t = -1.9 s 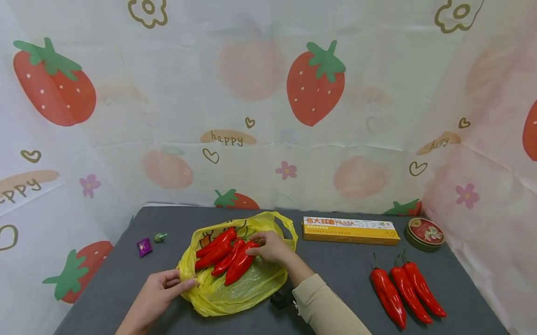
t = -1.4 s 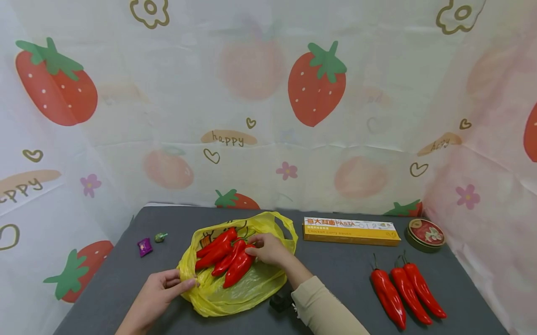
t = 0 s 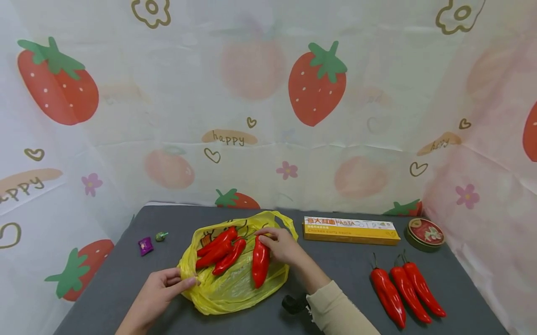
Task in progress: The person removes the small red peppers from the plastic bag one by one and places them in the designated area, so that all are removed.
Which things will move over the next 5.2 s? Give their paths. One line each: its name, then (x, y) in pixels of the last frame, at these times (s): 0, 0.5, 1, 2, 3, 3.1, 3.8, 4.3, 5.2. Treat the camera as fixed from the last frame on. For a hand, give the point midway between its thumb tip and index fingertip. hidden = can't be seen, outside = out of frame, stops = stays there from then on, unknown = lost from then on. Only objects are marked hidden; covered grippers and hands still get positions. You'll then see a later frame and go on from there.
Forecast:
red chili pepper: (260, 260) (276, 259) (291, 258) (333, 267) (361, 287) (362, 287) (376, 299) (377, 300) (373, 295)
right hand: (255, 232) (264, 233) (281, 232) (321, 240) (342, 257) (343, 258) (349, 270) (350, 272) (333, 254)

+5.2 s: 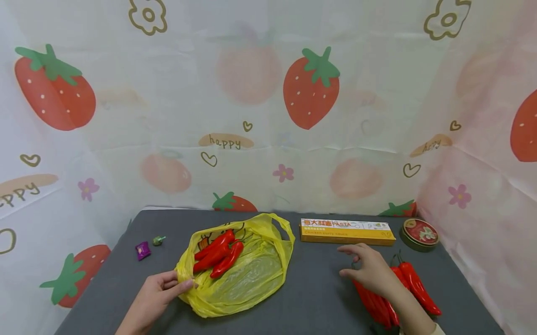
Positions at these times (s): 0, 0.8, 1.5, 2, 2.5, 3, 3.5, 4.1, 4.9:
red chili pepper: (213, 257) (213, 257) (213, 257) (213, 257) (213, 257) (212, 259) (211, 258) (227, 256) (256, 250)
right hand: (330, 255) (293, 245) (265, 242) (248, 240) (234, 241) (224, 240) (218, 242) (233, 226) (250, 228)

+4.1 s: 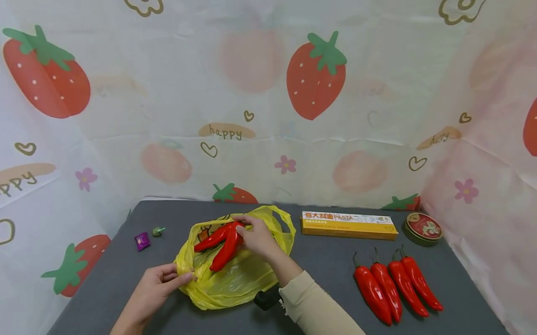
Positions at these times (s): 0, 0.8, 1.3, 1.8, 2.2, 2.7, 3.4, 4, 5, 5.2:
red chili pepper: (227, 249) (257, 244) (276, 247) (299, 255) (317, 267) (335, 277) (348, 288) stops
right hand: (233, 219) (250, 221) (268, 226) (289, 231) (306, 243) (323, 252) (332, 262) (332, 257) (285, 233) (271, 229)

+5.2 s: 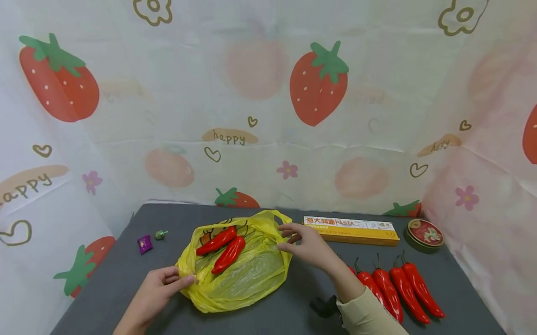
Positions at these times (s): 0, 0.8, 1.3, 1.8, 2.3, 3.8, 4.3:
red chili pepper: (230, 255) (230, 255) (228, 255) (228, 256) (234, 253) (292, 253) (319, 273)
right hand: (273, 233) (242, 228) (235, 233) (233, 234) (239, 230) (286, 230) (306, 247)

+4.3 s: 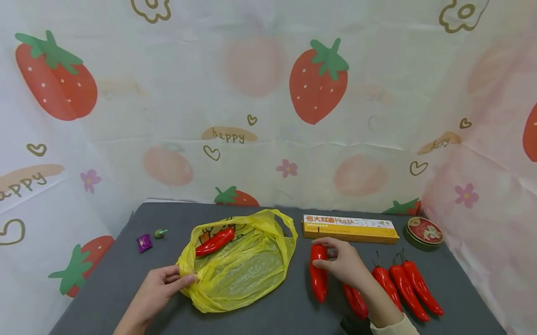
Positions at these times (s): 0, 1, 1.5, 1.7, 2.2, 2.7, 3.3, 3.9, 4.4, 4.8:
red chili pepper: (319, 272) (336, 289) stops
right hand: (306, 246) (320, 263) (318, 265) (316, 261) (317, 268) (318, 262) (286, 235) (258, 227) (239, 229) (229, 228)

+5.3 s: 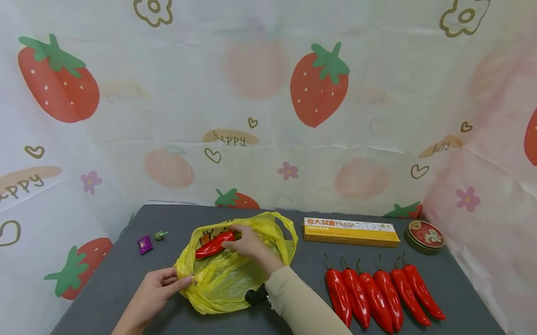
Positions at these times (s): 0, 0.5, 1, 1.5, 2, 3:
red chili pepper: (216, 245) (216, 247) (222, 255) (244, 259) (262, 253) (312, 273)
right hand: (225, 230) (225, 231) (226, 233) (237, 226) (256, 221) (298, 243)

